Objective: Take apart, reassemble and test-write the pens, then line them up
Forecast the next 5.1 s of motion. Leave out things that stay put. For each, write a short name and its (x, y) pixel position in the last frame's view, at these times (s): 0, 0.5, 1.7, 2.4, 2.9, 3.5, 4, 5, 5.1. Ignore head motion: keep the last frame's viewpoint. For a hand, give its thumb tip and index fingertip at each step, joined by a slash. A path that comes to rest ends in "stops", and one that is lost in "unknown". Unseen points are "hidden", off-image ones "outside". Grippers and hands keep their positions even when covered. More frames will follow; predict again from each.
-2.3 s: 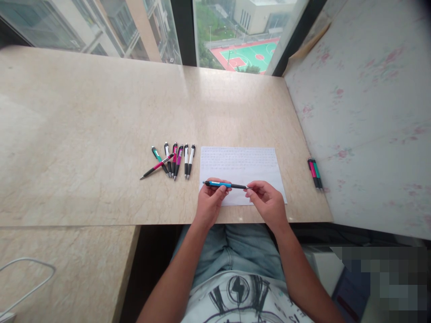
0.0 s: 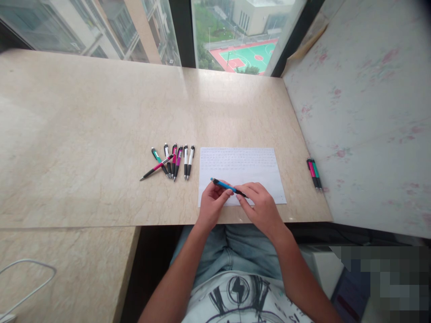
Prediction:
blue pen with black grip: (230, 188) (261, 174) (266, 172) (266, 172) (264, 172) (265, 171) (273, 172) (268, 173) (268, 172)
left hand: (232, 190)/(228, 186) (227, 187)/(227, 186) (227, 187)/(225, 181) (222, 186)/(222, 182) stops
right hand: (240, 196)/(233, 189) (256, 179)/(264, 164) (262, 175)/(281, 158) (262, 175)/(282, 158) (261, 175)/(279, 159) (261, 174)/(282, 159) (258, 163)/(257, 165) (252, 165)/(253, 172) (253, 164)/(254, 172)

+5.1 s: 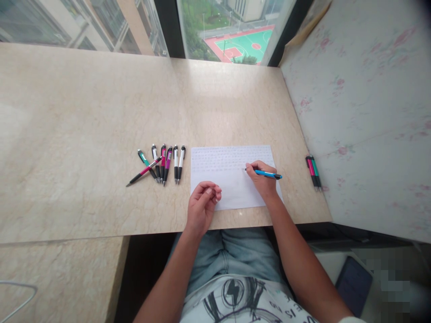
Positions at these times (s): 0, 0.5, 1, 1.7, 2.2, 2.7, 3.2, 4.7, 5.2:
blue pen with black grip: (264, 173) (264, 173) (265, 174) (279, 171) (268, 173) (266, 172) (276, 169) (307, 166) (308, 168)
left hand: (214, 190)/(214, 187) (213, 190)/(214, 187) (213, 190)/(213, 187) (213, 190)/(214, 188) (212, 190)/(213, 188) (209, 187)/(213, 187) (203, 185)/(213, 185) (212, 188)/(213, 186) (212, 189)/(213, 186)
right hand: (248, 165)/(249, 173) (249, 165)/(250, 173) (251, 165)/(253, 175) (270, 163)/(275, 154) (260, 167)/(280, 154) (256, 170)/(278, 155) (271, 173)/(271, 167) (310, 171)/(309, 170) (312, 172)/(311, 171)

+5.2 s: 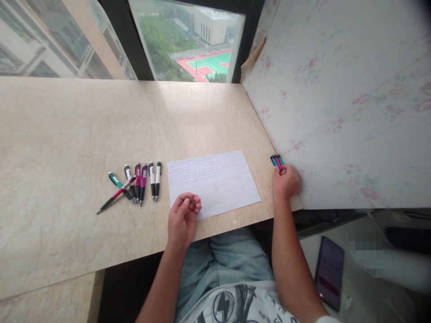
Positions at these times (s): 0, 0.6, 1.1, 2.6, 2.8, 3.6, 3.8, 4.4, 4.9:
white pen with black clip: (152, 180) (152, 180) (153, 178) (195, 191) (195, 196) stops
black rubber pen grip: hidden (152, 195) hidden (209, 195) (210, 196) (210, 194) stops
left hand: (191, 201)/(193, 197) (194, 200)/(194, 198) (158, 192)/(154, 187) (212, 197)/(209, 194) (213, 198)/(210, 194) (206, 197)/(205, 194) (205, 196)/(203, 193) stops
right hand: (281, 169)/(281, 169) (225, 192)/(224, 198) (226, 191)/(224, 197) (225, 193)/(223, 196) (220, 192)/(220, 203) (218, 190)/(219, 202) (217, 191)/(217, 202) (218, 191)/(218, 198) (217, 192)/(216, 193)

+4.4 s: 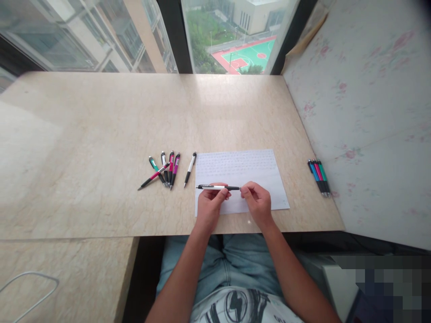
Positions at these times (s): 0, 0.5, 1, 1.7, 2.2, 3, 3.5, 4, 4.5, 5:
white pen with black clip: (219, 188) (219, 188) (215, 187) (209, 192) (210, 192) (210, 189) (209, 188) (208, 188) (212, 184) (213, 188)
small silver pen tip cone: (241, 188) (242, 188) (245, 188) (237, 179) (226, 175) (227, 171) stops
black rubber pen grip: (233, 188) (233, 188) (229, 187) (222, 190) (220, 190) (232, 193) (238, 181) (229, 175) stops
left hand: (227, 189)/(226, 186) (228, 190)/(226, 186) (225, 188)/(223, 186) (220, 195)/(219, 191) (220, 194)/(219, 191) (221, 192)/(219, 189) (219, 190)/(217, 187) (218, 190)/(216, 188) (220, 185)/(218, 182) (225, 191)/(221, 188)
right hand: (243, 188)/(242, 196) (242, 190)/(241, 190) (246, 189)/(245, 189) (240, 182)/(236, 182) (228, 179)/(225, 178) (244, 194)/(239, 193) (244, 185)/(242, 183) (241, 183)/(237, 182) (243, 183)/(238, 181) (238, 190)/(232, 190)

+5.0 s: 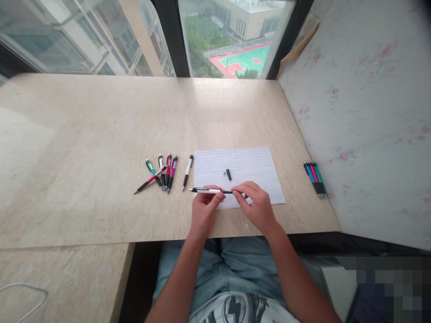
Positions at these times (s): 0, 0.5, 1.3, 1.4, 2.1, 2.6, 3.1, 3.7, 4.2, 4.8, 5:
right hand: (237, 193)/(230, 193) (239, 197)/(238, 198) (236, 199)/(237, 209) (237, 200)/(237, 209) (232, 204)/(232, 201) (236, 199)/(235, 205) (233, 198)/(234, 198) (237, 197)/(235, 193) (238, 195)/(235, 190) (238, 197)/(235, 198) (237, 197)/(234, 199)

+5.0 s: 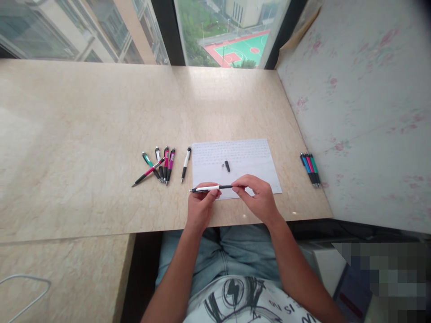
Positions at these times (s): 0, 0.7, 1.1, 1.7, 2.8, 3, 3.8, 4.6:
white pen with black clip: (211, 188) (203, 187) (202, 187) (203, 186) (205, 187) (201, 185) (201, 185) (206, 187)
thin black pen barrel tube: (227, 187) (229, 187) (248, 179) (229, 164) stops
small metal pen spring: hidden hidden hidden hidden (235, 190) (238, 186) (235, 163) (233, 162)
thin pen ink refill: hidden (220, 187) (223, 186) (223, 186) (227, 189) (222, 186) (223, 185) (239, 188)
right hand: (234, 187)/(232, 189) (242, 189)/(235, 187) (258, 182)/(255, 180) (236, 169)/(235, 167) (239, 191)/(235, 193) (243, 188)/(239, 190) (239, 164)/(235, 162) (246, 189)/(241, 191)

